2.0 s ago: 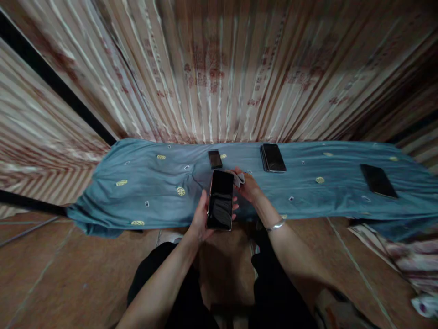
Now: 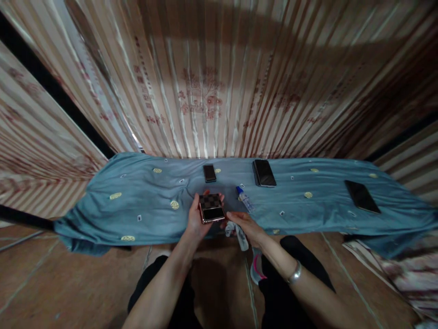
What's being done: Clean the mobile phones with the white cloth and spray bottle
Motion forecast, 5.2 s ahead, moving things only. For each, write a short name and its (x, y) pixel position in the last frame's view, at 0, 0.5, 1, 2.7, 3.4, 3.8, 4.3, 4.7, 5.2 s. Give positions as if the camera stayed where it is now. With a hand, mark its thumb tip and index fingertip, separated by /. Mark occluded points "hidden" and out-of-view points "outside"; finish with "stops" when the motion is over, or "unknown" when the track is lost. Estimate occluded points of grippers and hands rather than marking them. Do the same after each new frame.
foldable phone with checkered case: (211, 207) (227, 203) hidden hidden (265, 166) stops
white cloth: (237, 233) (250, 228) hidden hidden (224, 203) (220, 203) (226, 204) (235, 195) (217, 205)
left hand: (199, 194)/(210, 190) (214, 190)/(225, 189) (210, 191)/(217, 189) (215, 196)/(218, 194) (228, 210)/(223, 202) (219, 202)/(217, 202) (220, 199)/(224, 200) (219, 206)/(216, 202) (211, 198)/(219, 199)
right hand: (225, 212)/(220, 222) (235, 210)/(233, 215) unknown

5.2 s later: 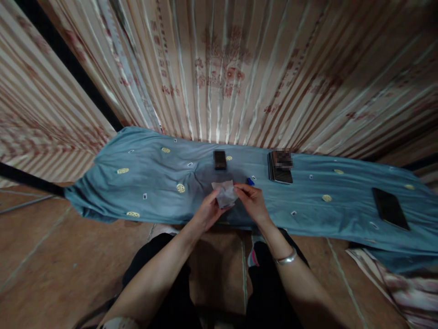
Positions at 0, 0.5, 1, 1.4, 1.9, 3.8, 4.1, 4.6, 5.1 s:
small black phone: (220, 160) (220, 160) (220, 160) (220, 160) (220, 160) hidden (225, 180) (219, 191) (219, 177)
white cloth: (224, 194) (223, 192) (222, 191) (223, 191) (223, 193) (251, 187) (251, 178) (223, 174) (216, 180)
clear spray bottle with blue cap: (251, 184) (253, 187) (250, 202) (237, 200) (240, 196) hidden hidden (256, 198) (256, 198)
left hand: (219, 186)/(227, 187) (221, 187)/(223, 186) (225, 197)/(224, 190) (229, 204)/(231, 195) (228, 202)/(228, 191) unknown
right hand: (232, 189)/(231, 188) (248, 187)/(251, 182) (242, 191)/(240, 185) (231, 201)/(227, 187) (235, 197)/(232, 183) (258, 183)/(255, 184) (256, 176)/(253, 177) (226, 185)/(222, 171) (220, 193)/(216, 177)

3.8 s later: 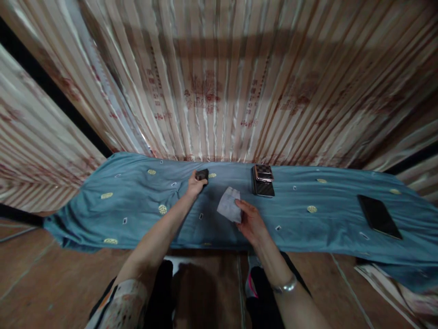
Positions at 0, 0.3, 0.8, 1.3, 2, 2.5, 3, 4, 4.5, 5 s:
small black phone: hidden (205, 200) (198, 212) (198, 197) (197, 198) (198, 213) (202, 210) (195, 196) (200, 205) (197, 199)
white cloth: (229, 205) (229, 196) (202, 194) (195, 200) (193, 205) (201, 198) (210, 192) (191, 205) (208, 190) (208, 197)
right hand: (234, 201)/(234, 202) (233, 194)/(232, 194) (204, 205)/(202, 190) (198, 214)/(196, 197) (194, 218)/(190, 202) (203, 209)/(203, 192) (213, 199)/(212, 188) (185, 227)/(190, 203) (213, 196)/(211, 186) (209, 199)/(204, 192)

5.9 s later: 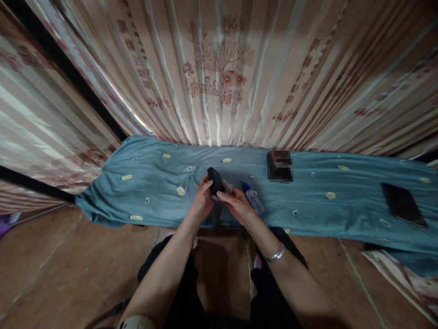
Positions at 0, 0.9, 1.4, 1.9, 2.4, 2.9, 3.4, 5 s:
small black phone: (216, 183) (209, 183) (208, 185) (209, 189) (213, 192) (213, 199) hidden hidden
white cloth: (226, 188) (218, 192) (215, 203) (216, 207) (232, 190) (215, 184) (202, 198) (210, 188)
left hand: (213, 181)/(212, 174) (213, 186)/(202, 172) (218, 191)/(200, 171) (215, 186)/(211, 184) (210, 184)/(212, 184) (212, 188)/(217, 186) unknown
right hand: (216, 194)/(217, 185) (217, 195)/(216, 190) (215, 196)/(216, 196) (213, 198)/(215, 198) (232, 182)/(231, 183) (215, 199)/(215, 179) (201, 219)/(197, 197) (209, 203)/(208, 184)

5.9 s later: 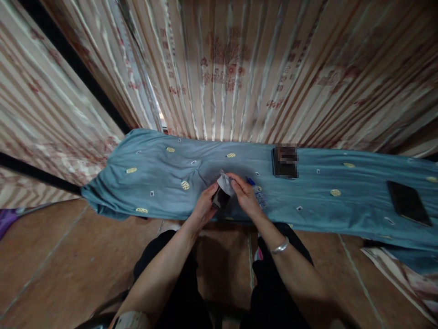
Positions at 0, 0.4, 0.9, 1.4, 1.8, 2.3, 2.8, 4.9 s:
small black phone: (221, 196) (218, 191) (215, 188) (218, 180) (222, 189) (214, 178) (226, 193) (213, 184)
white cloth: (225, 184) (227, 183) (218, 178) (215, 185) (222, 177) (209, 189) (226, 179) (213, 197)
left hand: (221, 183)/(225, 183) (216, 181)/(220, 178) (212, 177)/(216, 173) (211, 177)/(215, 176) (216, 174)/(225, 175) (196, 173)/(211, 171) (225, 179)/(227, 176) (207, 179)/(216, 179)
right hand: (231, 180)/(223, 177) (234, 180)/(226, 175) (222, 189)/(219, 175) (221, 195)/(216, 179) (228, 187)/(227, 169) (218, 203)/(210, 186) (233, 188)/(228, 171) (221, 198)/(214, 193)

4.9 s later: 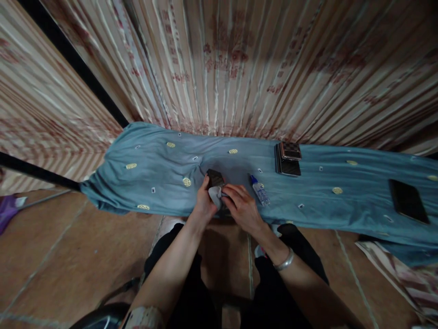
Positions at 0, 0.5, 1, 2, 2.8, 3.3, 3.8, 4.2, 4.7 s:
small black phone: (215, 181) (216, 181) (216, 181) (215, 182) (224, 199) (225, 195) (229, 199) (233, 199) (227, 191)
white cloth: (216, 195) (215, 197) (218, 193) (211, 197) (224, 187) (223, 190) (229, 186) (238, 186) (236, 184)
right hand: (224, 196)/(217, 190) (222, 198)/(216, 191) (225, 197)/(217, 186) (219, 206)/(206, 193) (233, 192)/(222, 179) (229, 199)/(217, 190) (234, 192)/(224, 183) (244, 185)/(234, 180) (238, 185)/(232, 182)

